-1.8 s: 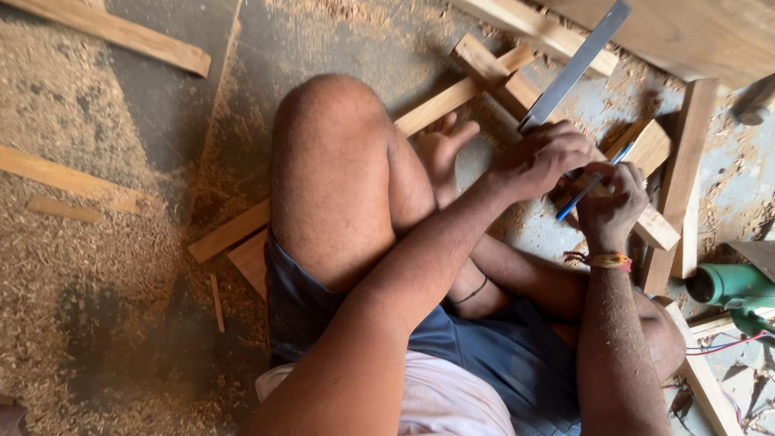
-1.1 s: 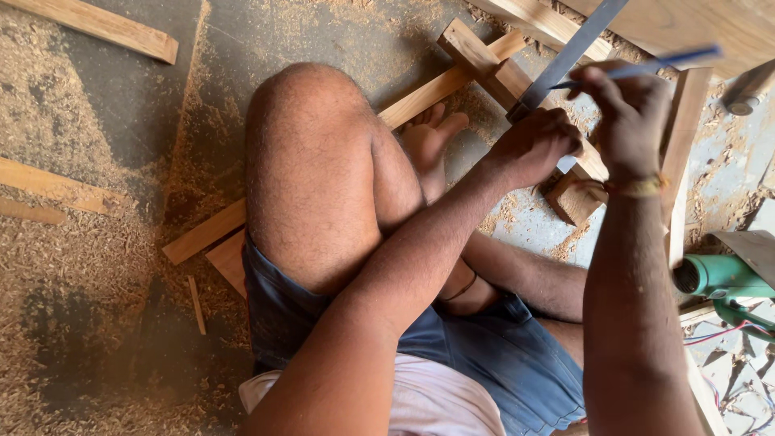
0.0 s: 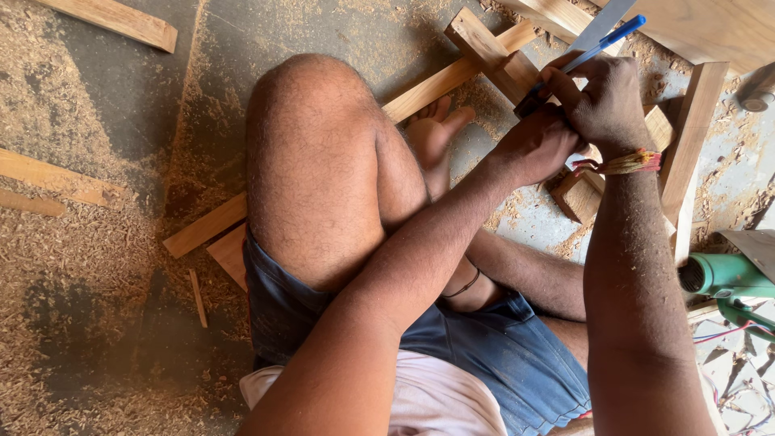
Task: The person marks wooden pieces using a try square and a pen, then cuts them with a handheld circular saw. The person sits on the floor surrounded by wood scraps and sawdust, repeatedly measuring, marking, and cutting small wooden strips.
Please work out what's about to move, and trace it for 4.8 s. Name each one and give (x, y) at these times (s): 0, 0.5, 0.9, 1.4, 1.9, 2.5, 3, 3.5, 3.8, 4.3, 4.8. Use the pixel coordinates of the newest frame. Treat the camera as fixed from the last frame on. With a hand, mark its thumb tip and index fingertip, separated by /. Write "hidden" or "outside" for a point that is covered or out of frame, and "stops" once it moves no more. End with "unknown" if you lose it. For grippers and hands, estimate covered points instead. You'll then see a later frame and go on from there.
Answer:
metal try square: (584, 44) (561, 62) (540, 60) (543, 58) (566, 34) (560, 37) (550, 67) (563, 67) (564, 74) (564, 80) (564, 71)
blue pen: (589, 55) (643, 62) (618, 116) (636, 109) (581, 42) (595, 35) (603, 160) (603, 161) (607, 159) (604, 169) (606, 166)
pale wooden strip: (585, 155) (585, 155) (585, 155) (585, 155) (585, 155) (585, 155) (578, 141) (592, 129) (585, 131) (588, 150) (591, 152)
left hand: (573, 140)/(571, 134) (563, 137)/(564, 145) (550, 132)/(561, 142) (551, 139)/(556, 140) (558, 132)/(553, 140) (549, 137)/(555, 139) (562, 139)/(569, 149) (564, 146)/(562, 161) (563, 153)/(564, 164) (570, 158)/(560, 170) (572, 152)/(583, 156)
right hand: (550, 72)/(553, 74) (607, 53)/(592, 51) (589, 99)/(582, 94) (612, 88)/(598, 85) (542, 60)/(540, 63) (559, 44)/(554, 53) (578, 165)/(596, 137) (603, 142)/(597, 146) (585, 151)/(602, 147) (593, 161)/(604, 147) (588, 164)/(603, 145)

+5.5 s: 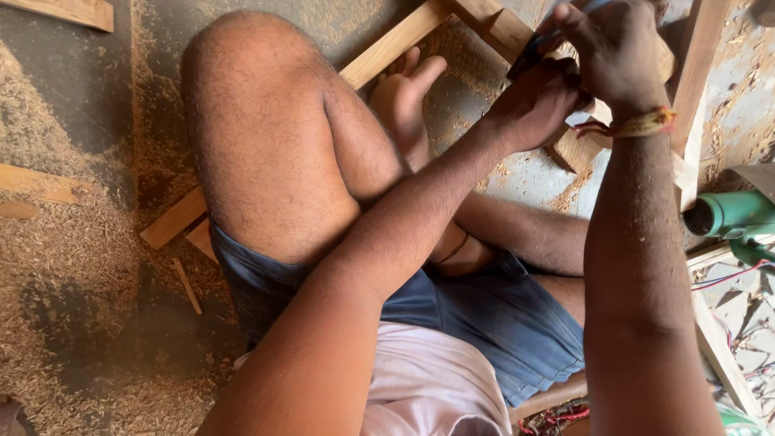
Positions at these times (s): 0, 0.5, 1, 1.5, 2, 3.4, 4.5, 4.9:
metal try square: (533, 51) (526, 56) (528, 53) (567, 3) (615, 147) (523, 277) stops
blue pen: (581, 12) (558, 35) (579, 7) (553, 53) outside hidden hidden hidden
green handheld circular saw: (740, 217) (740, 217) (740, 217) (740, 217) (740, 217) (740, 217) outside (770, 256)
pale wooden strip: (593, 111) (593, 111) (593, 111) (593, 111) (593, 111) (593, 111) (584, 111) (591, 93)
left hand: (581, 97)/(574, 104) (581, 102)/(572, 103) (573, 97)/(568, 103) (565, 107)/(572, 101) (571, 125)/(591, 94) (537, 159)/(546, 126) (571, 90)/(605, 93) (566, 102)/(606, 73)
right hand: (568, 8)/(549, 29) (551, 24)/(547, 33) (561, 13)/(560, 12) (527, 56)/(532, 54) outside (679, 324)/(668, 309) outside outside

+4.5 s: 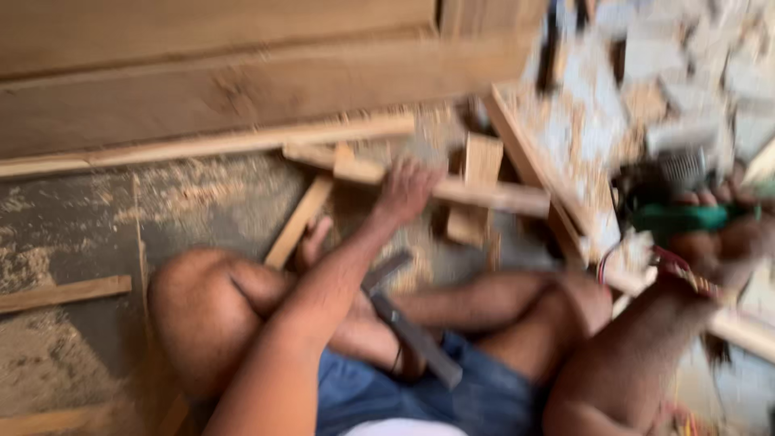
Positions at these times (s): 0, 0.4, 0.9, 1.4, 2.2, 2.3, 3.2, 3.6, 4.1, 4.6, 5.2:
green handheld circular saw: (678, 203) (612, 203) (578, 216) (579, 209) (570, 204) (569, 204) (564, 193) (562, 192) (662, 193) (692, 208) (657, 206)
pale wooden strip: (441, 187) (446, 172) (426, 174) (431, 166) (432, 171) (431, 169) (430, 168) (428, 168) (419, 163) (407, 86) (412, 164)
left hand: (421, 181)/(445, 169) (436, 185)/(445, 156) (453, 195)/(458, 166) (444, 175)/(455, 160) (444, 166)/(450, 173) (445, 165)/(449, 174) (447, 164)/(452, 172) (443, 170)/(455, 171) (426, 167)/(438, 165) (433, 133)/(428, 104) (403, 167)/(403, 182)
right hand: (744, 198)/(730, 179) (648, 200)/(636, 183) (594, 199)/(588, 195) (597, 205)/(589, 193) (591, 209)/(584, 204) (589, 207)/(583, 201) (578, 197)/(575, 186) (575, 197)/(572, 179) (694, 222)/(704, 197) (712, 232)/(728, 210) (675, 216)/(682, 195)

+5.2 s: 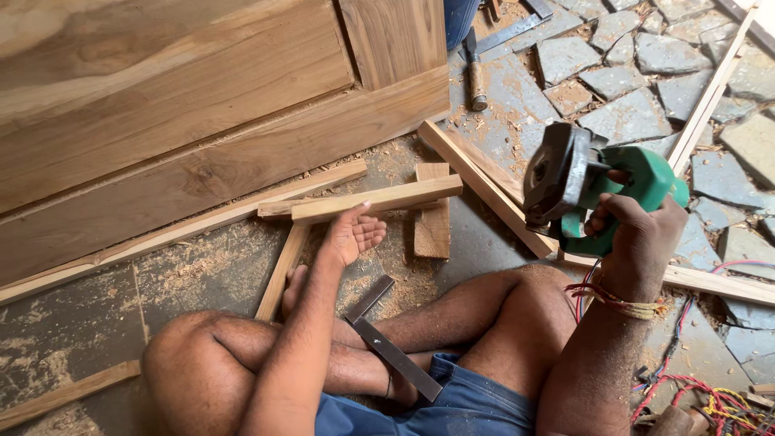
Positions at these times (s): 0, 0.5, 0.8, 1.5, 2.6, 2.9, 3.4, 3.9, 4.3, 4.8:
green handheld circular saw: (599, 190) (537, 206) (519, 212) (498, 213) (492, 209) (490, 210) (488, 206) (489, 195) (514, 186) (577, 181)
pale wooden strip: (378, 200) (379, 207) (384, 201) (383, 197) (381, 197) (379, 197) (379, 197) (380, 199) (367, 200) (275, 243)
left hand: (370, 205)/(376, 218) (378, 201)/(395, 190) (389, 203)/(405, 185) (409, 195)/(415, 194) (408, 193)/(414, 196) (409, 193)/(415, 196) (408, 192)/(416, 194) (409, 195)/(417, 198) (396, 205)/(410, 187) (301, 252)/(315, 228)
right hand: (610, 198)/(612, 176) (547, 210)/(542, 195) (529, 211)/(524, 203) (511, 207)/(505, 195) (505, 205)/(504, 202) (505, 206)/(504, 203) (503, 203)/(500, 200) (500, 196)/(497, 185) (533, 194)/(531, 178) (593, 190)/(598, 175)

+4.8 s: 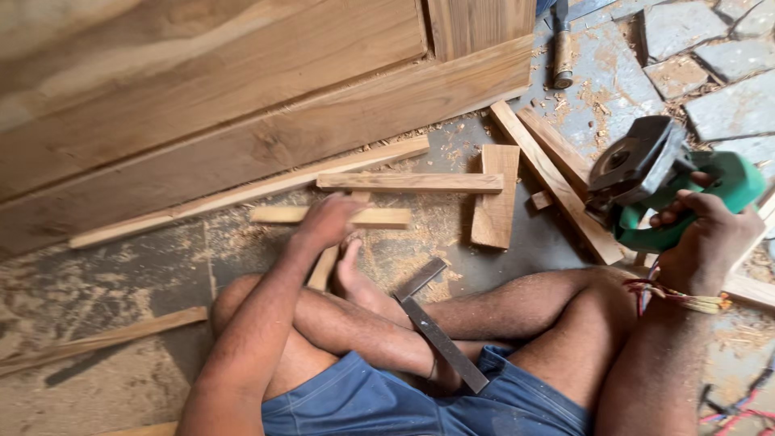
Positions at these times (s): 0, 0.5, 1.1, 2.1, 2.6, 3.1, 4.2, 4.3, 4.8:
green handheld circular saw: (670, 184) (668, 165) (699, 188) (641, 207) (612, 207) (587, 203) (578, 203) (578, 203) (567, 199)
pale wooden strip: (331, 217) (272, 226) (263, 229) stops
brownish wooden strip: (409, 183) (409, 183) (424, 118) (464, 209) (457, 187) (447, 186) (445, 194) (446, 193) (435, 192)
left hand: (353, 228)/(369, 206) (344, 210)/(339, 190) (406, 143)/(391, 120) (463, 212)/(474, 200) (467, 194)/(466, 187) (474, 190)/(473, 181) (474, 198)/(474, 191) stops
right hand: (689, 197)/(699, 180) (705, 191)/(710, 188) (720, 211)/(731, 197) (660, 213)/(659, 190) (631, 214)/(625, 206) (598, 209)/(590, 188) (591, 203)/(586, 188) (590, 201)/(585, 189) (581, 194)/(580, 192)

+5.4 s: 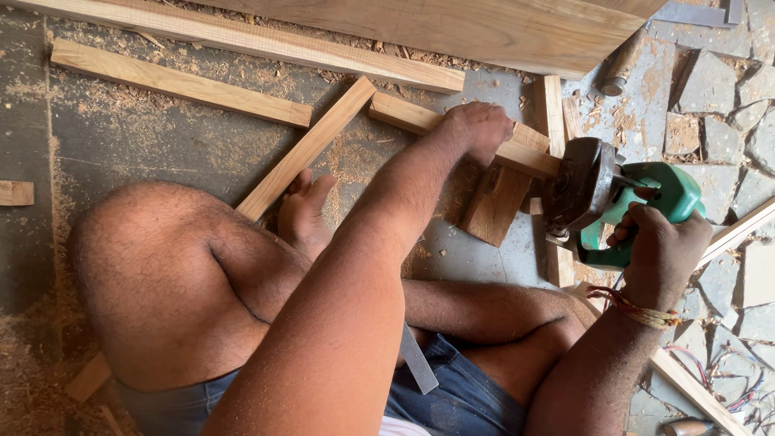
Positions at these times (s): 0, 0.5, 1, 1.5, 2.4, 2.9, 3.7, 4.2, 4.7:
green handheld circular saw: (619, 201) (630, 202) (675, 236) (715, 239) (726, 258) (699, 253) (735, 228) outside (678, 249)
brownish wooden strip: (471, 138) (471, 138) (483, 124) (298, 84) (209, 152) stops
wooden strip with dark grain: (553, 139) (553, 139) (553, 139) (553, 139) (575, 158) (530, 128) (506, 153) (495, 138) (495, 142)
short wooden offcut: hidden hidden (563, 152) (563, 152) (562, 118) (505, 58) stops
left hand: (478, 157)/(485, 147) (475, 150)/(481, 148) (476, 147)/(487, 127) (297, 112)/(301, 85) (605, 198)/(589, 193) (500, 174)/(509, 141) (436, 146)/(458, 120) (473, 143)/(489, 121) (477, 134)/(484, 139)
right hand: (638, 204)/(635, 202) (656, 215)/(653, 196) (698, 267)/(707, 251) (727, 271)/(735, 259) (738, 290)/(742, 284) (715, 277)/(716, 273) (748, 278)/(756, 267) outside (694, 246)/(697, 228)

